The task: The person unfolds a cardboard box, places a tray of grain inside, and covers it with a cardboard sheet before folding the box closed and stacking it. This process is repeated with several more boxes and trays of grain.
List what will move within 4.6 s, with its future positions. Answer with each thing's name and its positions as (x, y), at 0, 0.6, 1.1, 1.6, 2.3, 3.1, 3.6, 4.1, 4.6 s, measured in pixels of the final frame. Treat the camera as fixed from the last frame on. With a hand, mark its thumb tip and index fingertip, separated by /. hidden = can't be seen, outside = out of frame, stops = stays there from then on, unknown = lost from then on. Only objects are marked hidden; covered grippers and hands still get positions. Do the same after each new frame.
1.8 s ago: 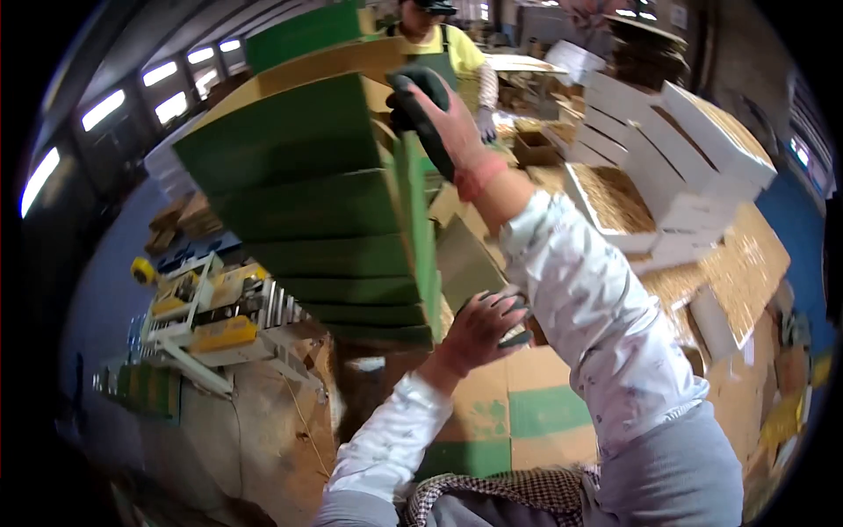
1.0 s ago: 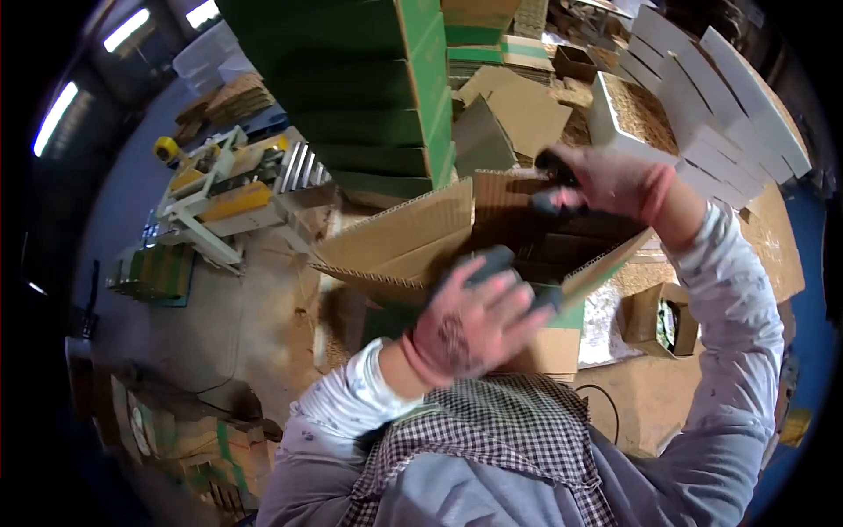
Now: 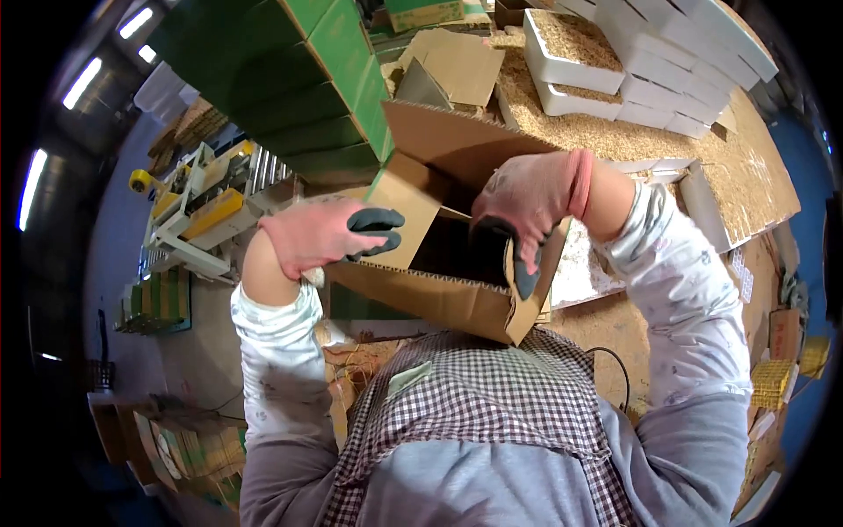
green and brown cardboard box: (461, 231) (440, 247) (430, 215) (442, 219) (418, 219) (452, 218) stops
white foam tray of grain: (574, 47) (574, 47) (574, 47) (579, 49) (505, 129) (435, 214) (442, 224) stops
cardboard sheet: (421, 86) (421, 86) (421, 86) (421, 86) (421, 86) (441, 68) (449, 60) (406, 33) (438, 129)
left hand: (382, 242)/(386, 225) (391, 161)/(364, 119) (352, 208)/(344, 174) (363, 217)/(361, 172) (340, 180)/(360, 164) (451, 60)/(438, 38) (418, 106)/(412, 105) (341, 42)/(339, 18) (356, 191)/(378, 173)
right hand: (524, 264)/(490, 230) (489, 177)/(482, 128) (506, 277)/(500, 242) (575, 69)/(579, 89) (637, 152)/(643, 175) (506, 237)/(506, 228) (649, 254)/(661, 249) (652, 245)/(662, 242) (549, 205)/(535, 176)

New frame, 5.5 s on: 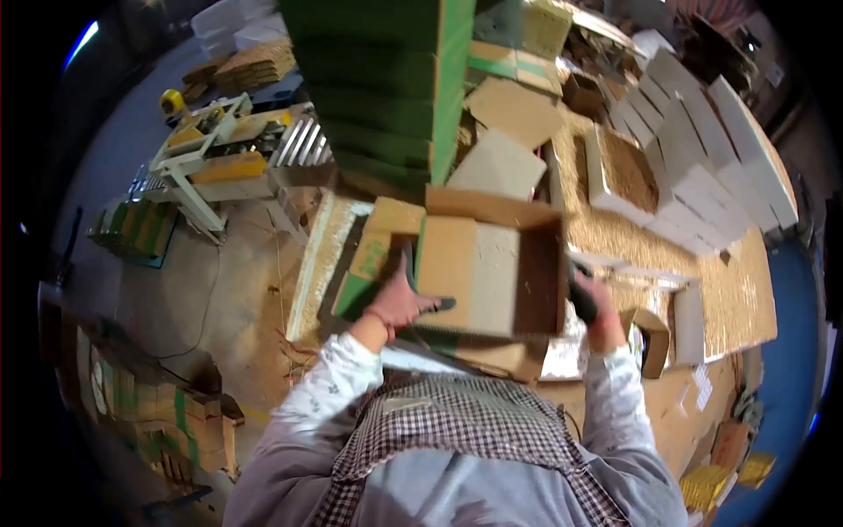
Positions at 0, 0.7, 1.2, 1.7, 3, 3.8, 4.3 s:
green and brown cardboard box: (490, 266) outside outside hidden hidden hidden hidden
green and brown cardboard box: (375, 263) (375, 263) (375, 263) (465, 283) (515, 283) (474, 285) (467, 291)
left hand: (440, 302)/(411, 249) outside outside (487, 246)/(475, 206) (489, 213)/(487, 185) (425, 264)/(431, 228) (408, 267)/(418, 227)

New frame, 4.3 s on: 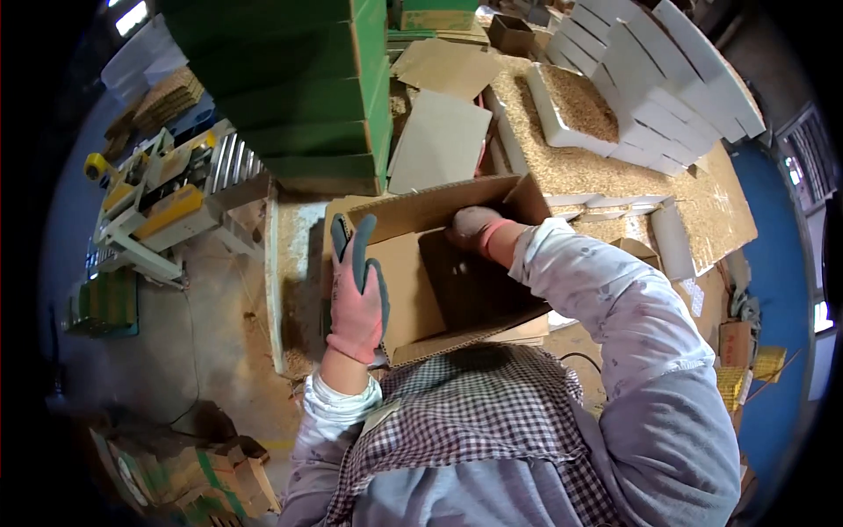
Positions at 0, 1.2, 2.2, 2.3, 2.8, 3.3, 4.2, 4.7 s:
green and brown cardboard box: (441, 270) (484, 254) (485, 250) (485, 250) (485, 250) (485, 250) (485, 250) (513, 258)
white foam tray of grain: (574, 108) (585, 149) (468, 248) (483, 253) (480, 256) (480, 256) (480, 256) hidden
cardboard sheet: (439, 140) (439, 140) (439, 140) (439, 140) (445, 148) (480, 60) (526, 267) (517, 273)
small printed packet: hidden hidden hidden hidden hidden (666, 231) (527, 216) hidden
left hand: (372, 269)/(370, 223) (406, 227)/(396, 199) (428, 158)/(431, 143) (420, 169)/(415, 160) (412, 188)/(403, 175) (414, 66)/(395, 64) (499, 298)/(507, 281) (450, 288)/(468, 224)
right hand: (448, 235)/(457, 231) (645, 200)/(628, 193) (561, 258)/(558, 255) (562, 254)/(557, 244) (623, 280)/(632, 271) (655, 231)/(662, 236) (647, 201)/(655, 176) (592, 243)/(589, 202)

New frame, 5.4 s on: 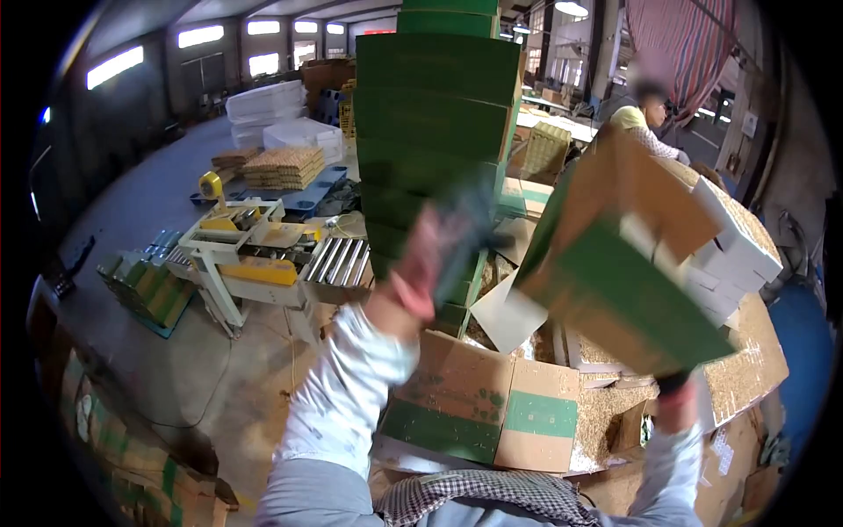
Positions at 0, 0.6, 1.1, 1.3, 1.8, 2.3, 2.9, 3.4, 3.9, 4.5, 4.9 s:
green and brown cardboard box: (626, 257) (446, 10) (465, 43) (473, 56) hidden hidden hidden hidden hidden hidden hidden
green and brown cardboard box: (481, 406) (481, 406) (481, 406) (481, 406) (481, 406) (482, 414) (500, 384) (512, 396) (532, 398) (504, 405) (495, 413)
left hand: (479, 217)/(478, 195) (362, 78)/(357, 68) unknown
right hand: (683, 318)/(662, 304) (526, 26)/(530, 35) unknown

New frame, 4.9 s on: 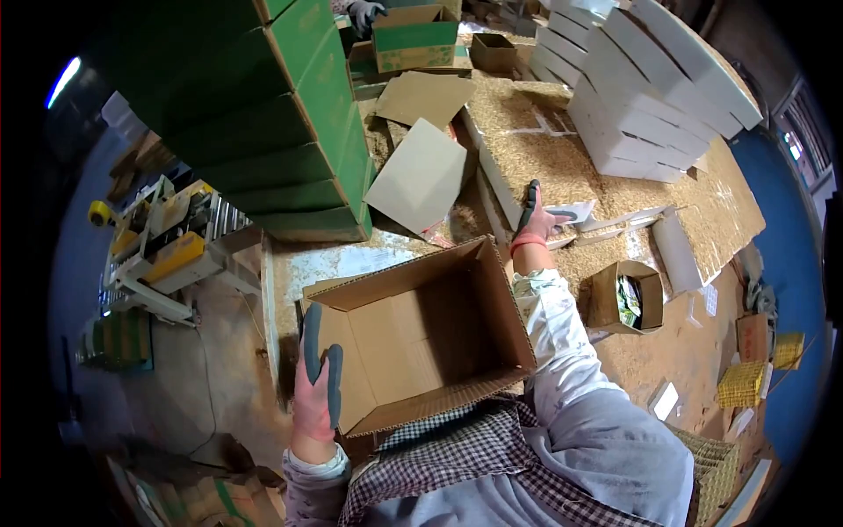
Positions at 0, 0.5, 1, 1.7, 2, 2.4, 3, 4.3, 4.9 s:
green and brown cardboard box: (415, 340) (471, 311) (432, 310) (470, 290) (470, 290) (470, 290) (470, 290) hidden hidden
white foam tray of grain: (529, 171) (557, 171) (517, 283) (453, 295) (453, 295) (453, 295) hidden hidden hidden
cardboard sheet: (418, 177) (418, 177) (418, 177) (435, 172) (437, 158) (379, 189) (490, 306) hidden hidden
left hand: (337, 350)/(320, 313) (391, 265)/(387, 239) (387, 278)/(387, 253) (405, 195)/(398, 191) (382, 177)/(369, 165) (293, 239)/(287, 217) (453, 355)/(453, 345) unknown
right hand: (541, 187)/(569, 224) (648, 210)/(632, 195) (621, 304)/(606, 288) (555, 295)/(554, 260) (635, 280)/(648, 273) (632, 286)/(644, 276) (591, 250)/(591, 223) unknown

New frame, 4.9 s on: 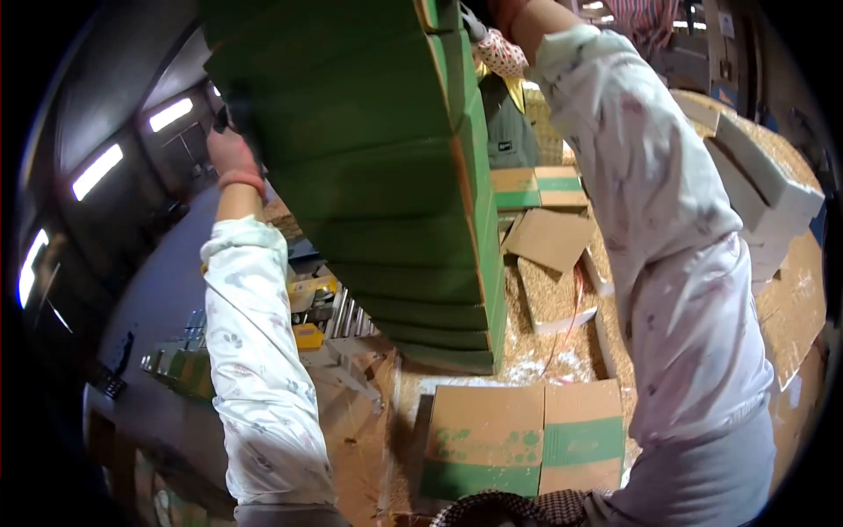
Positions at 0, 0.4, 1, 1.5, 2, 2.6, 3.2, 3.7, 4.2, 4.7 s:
green and brown cardboard box: (362, 178) (339, 127) (371, 152) (364, 128) hidden hidden hidden hidden hidden hidden
green and brown cardboard box: (336, 92) (327, 38) (357, 81) (338, 69) hidden hidden hidden hidden hidden hidden
green and brown cardboard box: (310, 20) (313, 12) (318, 3) outside hidden hidden hidden hidden hidden hidden
green and brown cardboard box: (523, 441) (523, 441) (523, 441) (523, 441) (545, 438) (592, 439) (603, 456) (617, 448) (612, 438) (581, 446)
stack of green boxes: (382, 224) (384, 220) (388, 220) (383, 182) stops
left hand: (229, 107)/(237, 107) (308, 275)/(329, 266) (333, 236)/(323, 230) (342, 233)/(312, 231) (530, 405)/(526, 384) (567, 396)/(552, 370) outside/(636, 499) (596, 407)/(581, 400) (491, 460)/(521, 439) (527, 453)/(515, 417)
right hand: outside (469, 367)/(502, 327) (462, 319)/(485, 279) (504, 389)/(523, 348) (609, 487)/(624, 470) (678, 459)/(691, 429) (630, 371)/(632, 334) (637, 432)/(623, 417) (682, 416)/(678, 400) (617, 268)/(610, 290)

